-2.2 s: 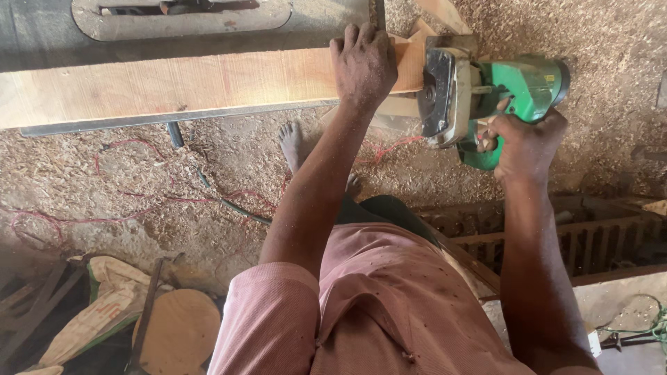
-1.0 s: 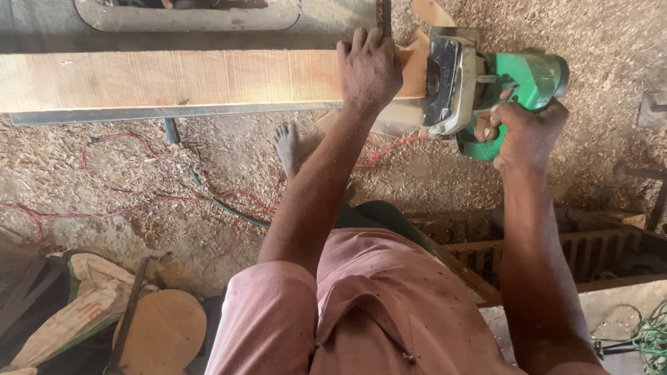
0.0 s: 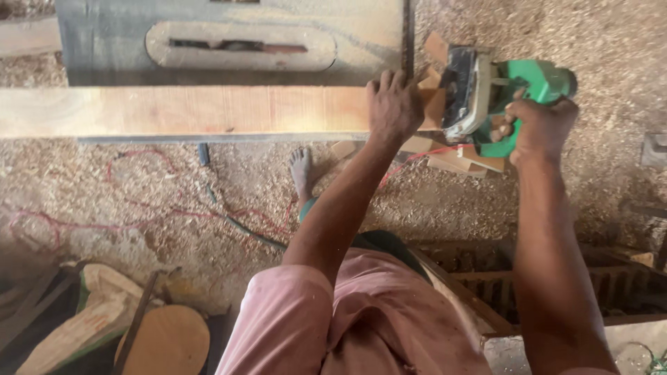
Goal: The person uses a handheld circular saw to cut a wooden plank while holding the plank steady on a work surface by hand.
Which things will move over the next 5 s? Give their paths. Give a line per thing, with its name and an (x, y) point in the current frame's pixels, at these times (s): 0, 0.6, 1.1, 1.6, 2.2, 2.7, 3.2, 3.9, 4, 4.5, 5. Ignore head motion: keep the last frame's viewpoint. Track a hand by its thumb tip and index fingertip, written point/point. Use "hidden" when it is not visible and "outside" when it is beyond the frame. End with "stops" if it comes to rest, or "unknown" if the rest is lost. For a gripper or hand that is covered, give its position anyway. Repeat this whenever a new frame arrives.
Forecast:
green handheld circular saw: (504, 101) (508, 130) (511, 126) (553, 204) (528, 159) (511, 148) (503, 140) (499, 143) (497, 138) (500, 129) (500, 118)
light orange wooden plank: (214, 110) (220, 111) (198, 115) (218, 113) (378, 95) hidden hidden (335, 96) (334, 95) (326, 94) (303, 93)
left hand: (415, 94)/(418, 80) (415, 91)/(411, 90) (417, 96)/(418, 78) (175, 93)/(174, 96) (381, 74)/(374, 67) unknown
right hand: (513, 102)/(515, 93) (516, 142)/(522, 115) (522, 139)/(533, 115) (569, 222)/(574, 210) (552, 170)/(554, 151) (526, 161)/(522, 144) (514, 160)/(516, 142) (509, 161)/(510, 147) (507, 160)/(509, 145) (509, 146)/(510, 136) (513, 134)/(512, 121)

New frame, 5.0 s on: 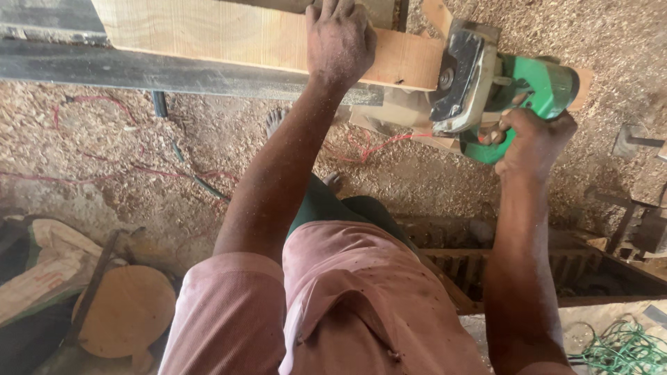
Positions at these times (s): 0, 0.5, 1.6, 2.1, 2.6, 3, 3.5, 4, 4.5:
green handheld circular saw: (500, 92) (505, 77) (547, 199) (513, 167) (492, 126) (491, 128) (485, 119) (491, 108) (486, 97)
light orange wooden plank: (281, 40) (273, 38) (354, 59) (327, 52) (332, 48) (331, 45) (316, 46) (320, 52) (304, 51)
left hand: (364, 21)/(358, 21) (366, 26)/(361, 22) (401, 104)/(401, 44) (395, 42)/(385, 20) (397, 34)/(386, 37) (397, 32)/(391, 18) (399, 38)/(395, 28) (400, 43)/(397, 30) (390, 48)/(384, 48)
right hand: (511, 111)/(513, 96) (517, 96)/(522, 80) (562, 217)/(559, 212) (529, 191)/(540, 166) (507, 148)/(513, 125) (507, 149)/(514, 126) (495, 142)/(502, 122) (499, 135)/(507, 114) (493, 119)/(498, 106)

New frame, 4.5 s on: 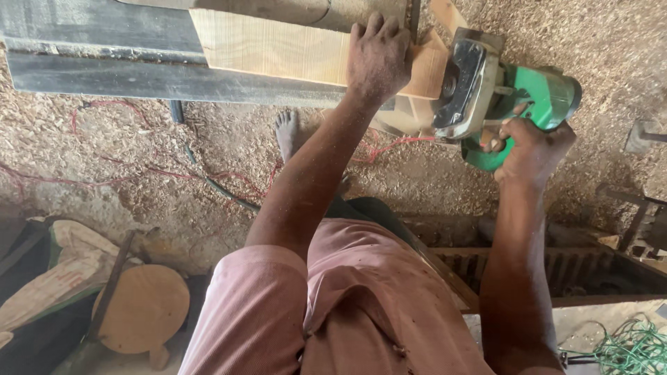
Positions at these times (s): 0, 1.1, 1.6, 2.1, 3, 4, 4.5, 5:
green handheld circular saw: (502, 98) (527, 187) (541, 182) (518, 136) (490, 130) (497, 113) (502, 102) (511, 79)
light orange wooden plank: (321, 54) (359, 3) (379, 27) (348, 55) (351, 57) (345, 58) stops
left hand: (406, 50)/(399, 50) outside (350, 55)/(347, 67) (401, 45)/(390, 41) (411, 46)/(410, 41) (410, 45)/(406, 46) (412, 48)/(408, 45) (414, 52)/(410, 51)
right hand: (509, 120)/(514, 107) (538, 204)/(549, 187) (542, 205)/(546, 196) (530, 156)/(535, 136) (496, 152)/(504, 135) (500, 126)/(506, 112) (504, 121)/(509, 106) (512, 98)/(537, 67)

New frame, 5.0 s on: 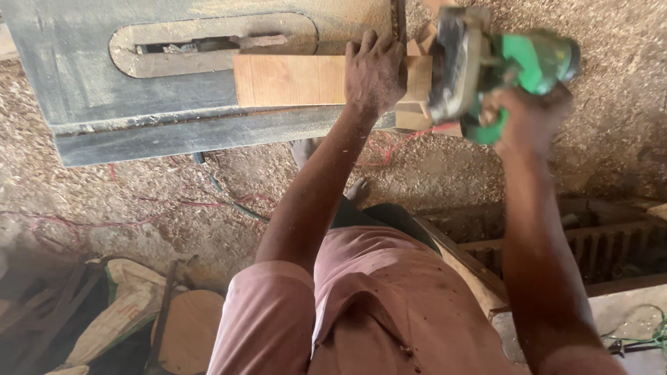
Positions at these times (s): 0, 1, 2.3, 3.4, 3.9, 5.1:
green handheld circular saw: (498, 71) (519, 227) (536, 229) (491, 150) (477, 148) (483, 133)
long yellowish plank with bark edge: hidden outside (214, 128) (226, 88) (207, 97) (184, 107)
left hand: (399, 60)/(396, 59) outside (257, 161)/(245, 93) (392, 75)/(378, 75) (390, 63)/(380, 70) (390, 68)/(383, 77)
right hand: (502, 89)/(523, 55) (518, 229)/(541, 223) (549, 255)/(564, 246) (510, 167)/(513, 141) (490, 171)/(493, 155) (485, 148)/(490, 138)

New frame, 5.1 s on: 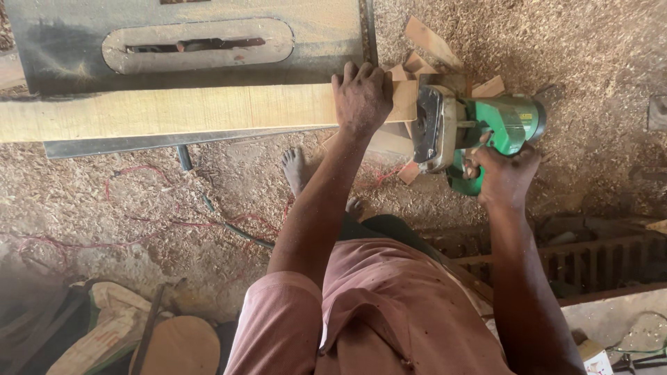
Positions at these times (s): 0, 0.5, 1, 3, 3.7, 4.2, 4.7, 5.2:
green handheld circular saw: (474, 130) (478, 123) (481, 95) (470, 154) (473, 146) (474, 134) (479, 115) (487, 111)
long yellowish plank with bark edge: (193, 110) (189, 106) (184, 116) (275, 98) (271, 105) (231, 112) (224, 118) (184, 119)
left hand: (386, 74)/(379, 83) (387, 79)/(380, 88) (394, 82)/(385, 93) (383, 73)/(374, 67) (380, 75)/(371, 76) (379, 79)/(372, 78) (385, 86)/(377, 89) (342, 92)/(345, 76)
right hand: (477, 144)/(481, 134) (480, 140)/(487, 128) (485, 113)/(500, 85) (482, 172)/(483, 154) (485, 173)/(485, 160) (486, 155)/(488, 140) (491, 138)/(492, 122) (506, 139)/(531, 116)

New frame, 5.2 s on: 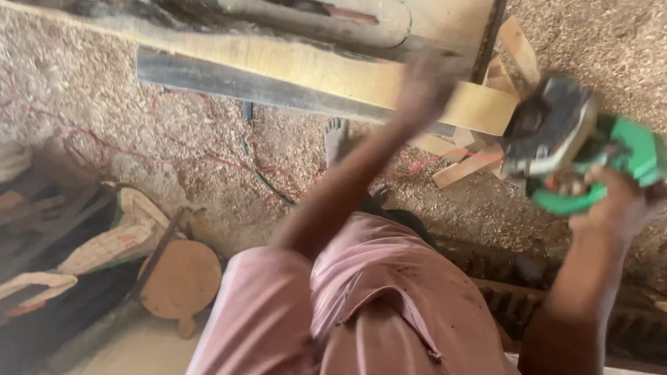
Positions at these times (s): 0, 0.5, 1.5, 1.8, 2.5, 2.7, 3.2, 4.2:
green handheld circular saw: (582, 144) (591, 266) (555, 164) (554, 163) (554, 157) (554, 150) (562, 136) (558, 201)
long yellowish plank with bark edge: (271, 58) (328, 64) (400, 74) (384, 72) (345, 67) (329, 68) (321, 70) (319, 90)
left hand: (434, 81)/(442, 65) (355, 47)/(344, 33) (447, 58)/(435, 61) unknown
right hand: (594, 177)/(628, 162) (602, 287)/(606, 277) (568, 189)/(576, 171) (565, 192)/(575, 172) (558, 186)/(566, 168) (559, 179)/(569, 162) (570, 165)/(576, 151) (571, 229)/(587, 211)

